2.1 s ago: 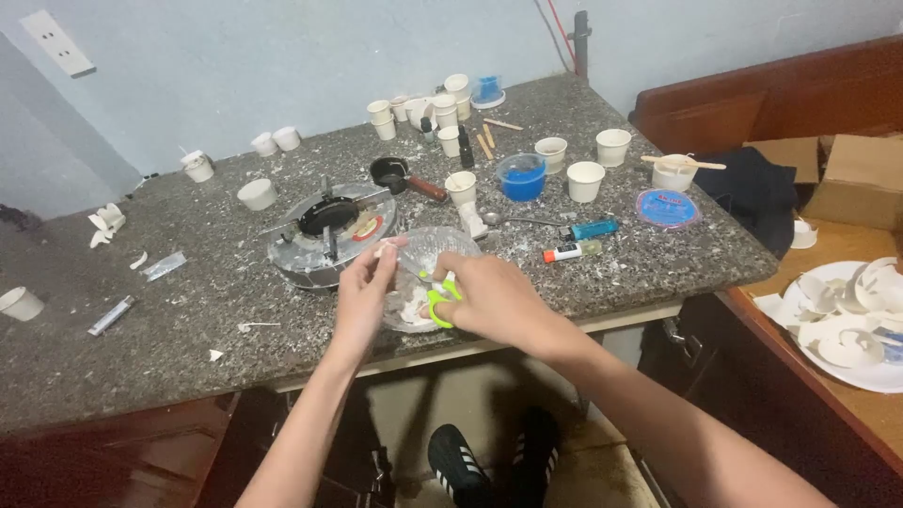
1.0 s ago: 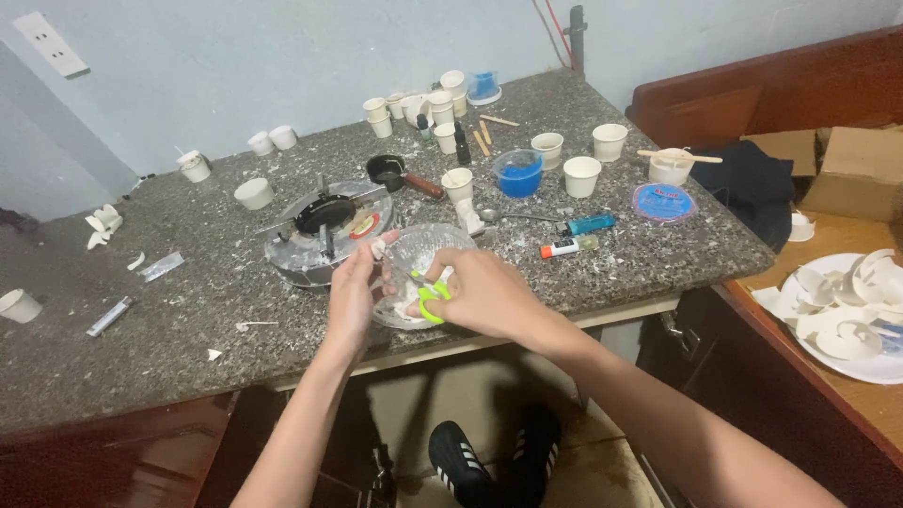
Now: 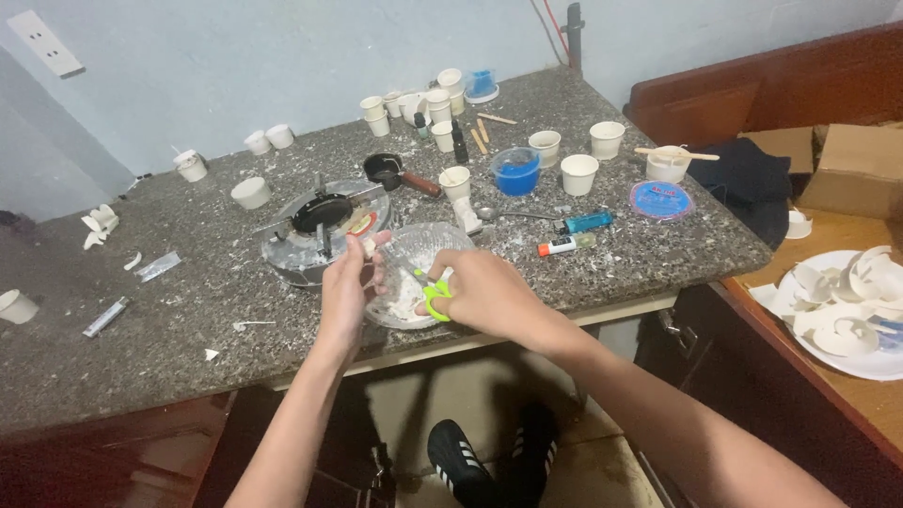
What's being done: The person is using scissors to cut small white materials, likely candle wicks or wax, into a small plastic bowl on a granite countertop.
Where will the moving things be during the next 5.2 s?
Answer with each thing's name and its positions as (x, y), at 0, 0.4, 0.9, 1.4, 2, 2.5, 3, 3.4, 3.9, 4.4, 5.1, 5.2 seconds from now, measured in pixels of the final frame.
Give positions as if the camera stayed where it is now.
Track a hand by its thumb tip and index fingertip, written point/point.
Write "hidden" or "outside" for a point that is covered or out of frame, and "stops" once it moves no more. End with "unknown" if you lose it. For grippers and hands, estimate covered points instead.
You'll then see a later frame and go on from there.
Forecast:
small white wax piece with wick: (370, 246) (381, 242) (373, 252) (369, 248) (381, 244) (377, 248) (379, 246) (383, 242) (389, 238) (373, 247) (385, 248) (385, 248)
left hand: (351, 240)/(387, 246) (378, 234)/(405, 241) (387, 244)/(397, 244) (348, 233)/(386, 242) (384, 240)/(400, 233) (383, 248)/(386, 225) (366, 241)/(386, 228) (371, 240)/(387, 235) (386, 239)/(394, 222) stops
right hand: (437, 303)/(435, 282) (420, 302)/(423, 283) (432, 309)/(433, 282) (439, 294)/(436, 275) (425, 299)/(425, 285) (438, 298)/(432, 268) (436, 294)/(432, 277) (432, 292)/(430, 282) (434, 293)/(432, 280) (433, 296)/(432, 276) (419, 298)/(431, 282) (421, 296)/(429, 284)

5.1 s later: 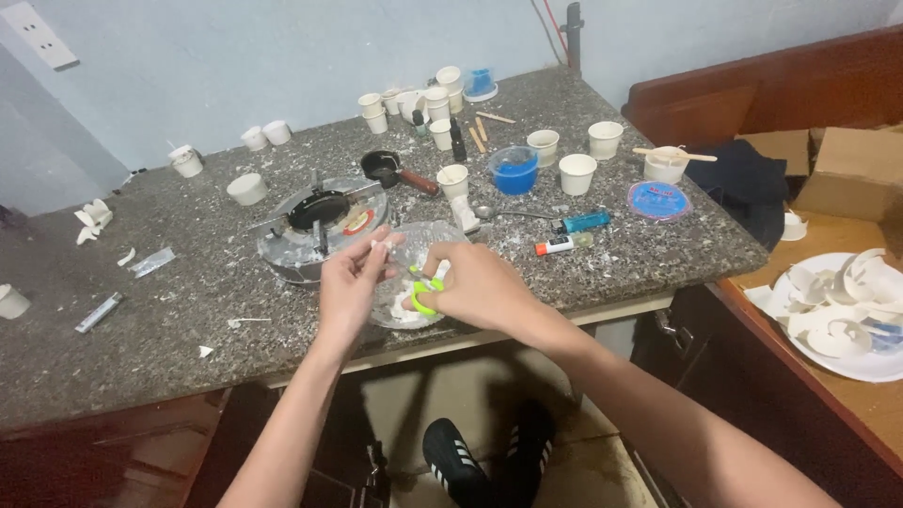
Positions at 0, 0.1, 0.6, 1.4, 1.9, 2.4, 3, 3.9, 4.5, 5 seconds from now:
green-handled scissors: (422, 285) (420, 284) (424, 287) (436, 283) (426, 281) (429, 284) (443, 272) (446, 273) (442, 275) (449, 270)
small white wax piece with wick: (382, 246) (382, 246) (376, 243) (386, 245) (391, 233) (399, 240) (389, 242) (410, 232) stops
left hand: (385, 243)/(387, 224) (384, 242)/(389, 225) (381, 246)/(378, 236) (382, 242)/(385, 236) (385, 234)/(388, 230) (385, 230)/(401, 224) (376, 235)/(393, 226) (405, 235)/(415, 233) (405, 232)/(410, 226) (412, 232)/(415, 233)
right hand: (416, 296)/(428, 280) (419, 294)/(426, 282) (428, 300)/(430, 278) (439, 296)/(446, 272) (428, 299)/(431, 274) (431, 301)/(434, 277) (447, 292)/(446, 265) (447, 289)/(448, 271) (427, 295)/(446, 269) (455, 290)/(457, 265)

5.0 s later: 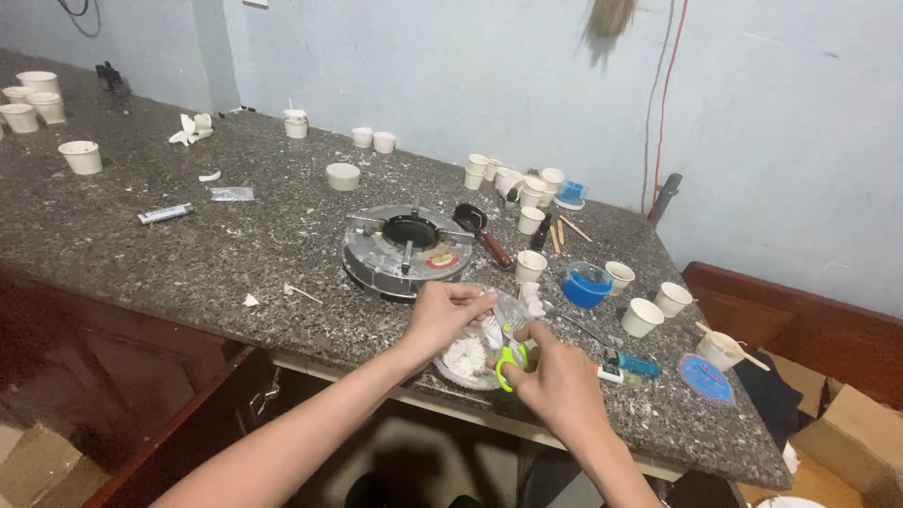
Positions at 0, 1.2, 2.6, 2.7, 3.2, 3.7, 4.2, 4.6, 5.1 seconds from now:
green-handled scissors: (509, 349) (512, 357) (516, 353) (515, 353) (515, 355) (524, 355) (518, 352) (524, 358) (527, 358)
left hand: (496, 299)/(493, 299) (481, 294)/(467, 317) (484, 303)/(492, 309) (486, 295)/(491, 313) (483, 302)/(481, 310) (473, 301)/(481, 296) (492, 309)/(497, 300) (480, 305)/(484, 300) (478, 315)/(478, 314)
right hand: (507, 369)/(518, 348) (488, 373)/(510, 357) (492, 367)/(516, 357) (491, 369)/(519, 358) (510, 370)/(514, 348) (506, 369)/(520, 350) (494, 369)/(521, 356) (504, 373)/(517, 360) (519, 381)/(526, 359)

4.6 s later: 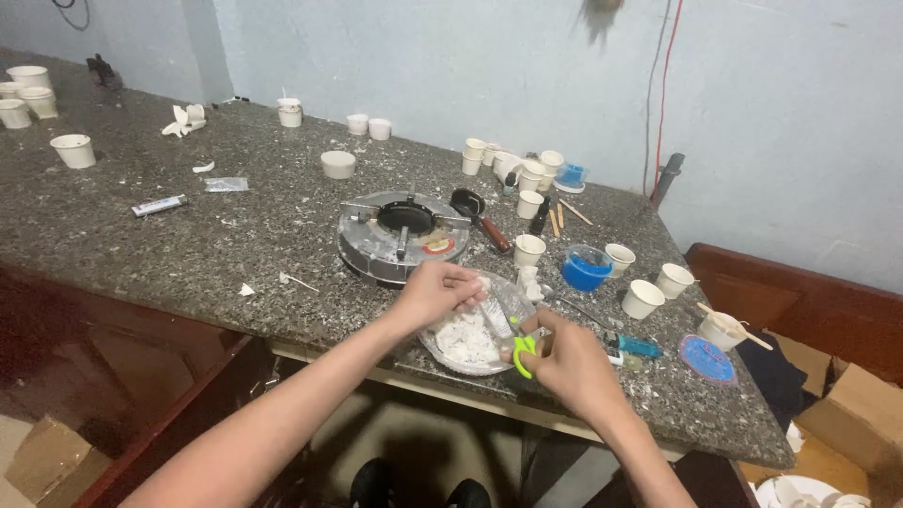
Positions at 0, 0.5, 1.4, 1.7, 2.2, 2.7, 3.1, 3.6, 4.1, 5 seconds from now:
green-handled scissors: (521, 340) (523, 340) (542, 329) (543, 312) (504, 349) (509, 344) (497, 348) stops
left hand: (478, 290)/(482, 285) (475, 299)/(476, 299) (461, 288)/(462, 279) (475, 275)/(466, 265) (475, 266)/(470, 237) (480, 245)/(477, 229) (475, 188)/(468, 166) (496, 199)/(490, 176) (505, 165)/(501, 108) (522, 170)/(534, 151)
right hand: (502, 357)/(516, 343) (518, 364)/(524, 342) (544, 348)/(542, 313) (541, 337)/(556, 309) (515, 356)/(521, 340) (512, 343)/(510, 328) (485, 223)/(477, 219) (695, 75)/(744, 20) (580, 164)/(516, 173) (657, 153)/(644, 84)

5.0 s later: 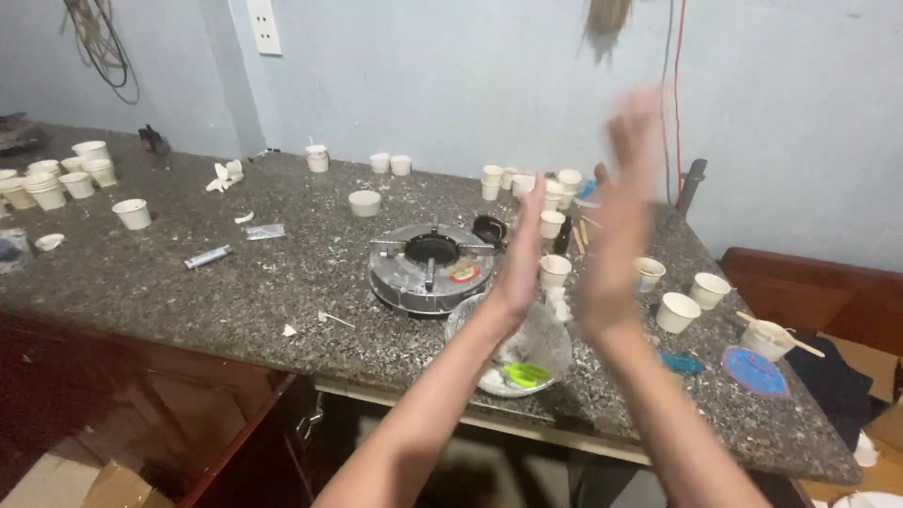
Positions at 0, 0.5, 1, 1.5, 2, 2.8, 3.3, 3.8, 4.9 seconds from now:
green-handled scissors: (515, 371) (515, 371) (515, 371) (515, 371) (515, 371) (515, 371) (515, 371) (522, 363) (577, 314)
large white wax chunk: (557, 303) (557, 303) (557, 303) (557, 303) (557, 296) (547, 281) (533, 284) (501, 293) (482, 284)
left hand: (528, 193)/(541, 172) (567, 217)/(571, 174) (590, 286)/(609, 197) (513, 226)/(491, 184) (492, 249)/(474, 210) (508, 279)/(525, 238) (533, 299)/(522, 275) (505, 305)/(486, 272) (489, 286)/(481, 277)
right hand: (647, 169)/(635, 102) (631, 163)/(631, 141) (625, 162)/(567, 200) (542, 307)/(561, 302) (563, 308)/(580, 314) (547, 278)/(581, 280) (525, 260)/(531, 280) (514, 356)/(522, 344) (580, 293)/(553, 289)

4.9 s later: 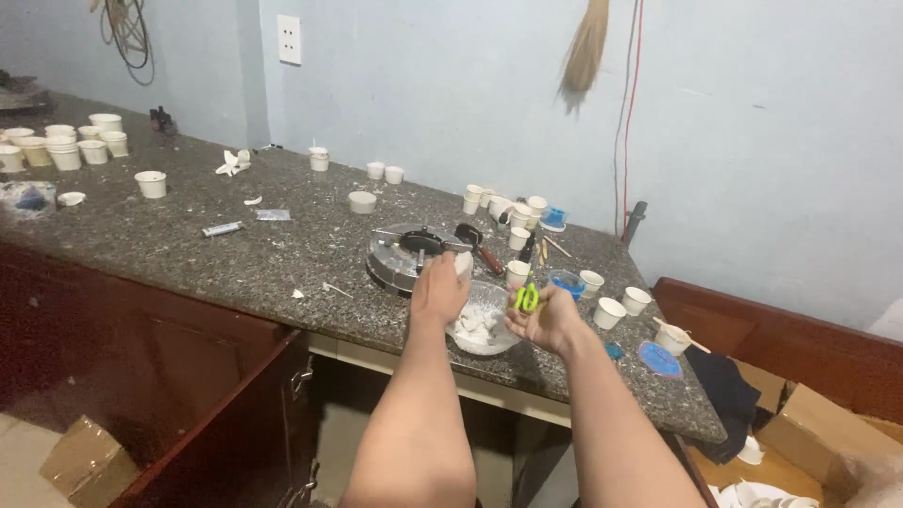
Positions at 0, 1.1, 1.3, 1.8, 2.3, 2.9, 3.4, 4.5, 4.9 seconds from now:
green-handled scissors: (528, 292) (509, 302) (496, 313) (491, 321) (496, 318) (500, 313) (510, 319) (501, 319) (513, 321)
left hand: (463, 279)/(457, 272) (474, 291)/(468, 281) (475, 293)/(469, 284) (473, 294)/(471, 283) (474, 297)/(477, 282) (477, 294)/(470, 284) (453, 270)/(447, 282) (470, 274)/(446, 279) (448, 263)/(461, 275)
right hand: (534, 293)/(513, 289) (509, 308)/(516, 316) (491, 310)/(499, 310) (495, 325)/(495, 309) (492, 323)/(496, 303) (506, 322)/(501, 302) (513, 323)/(503, 298) (507, 330)/(501, 311) (519, 329)/(513, 314)

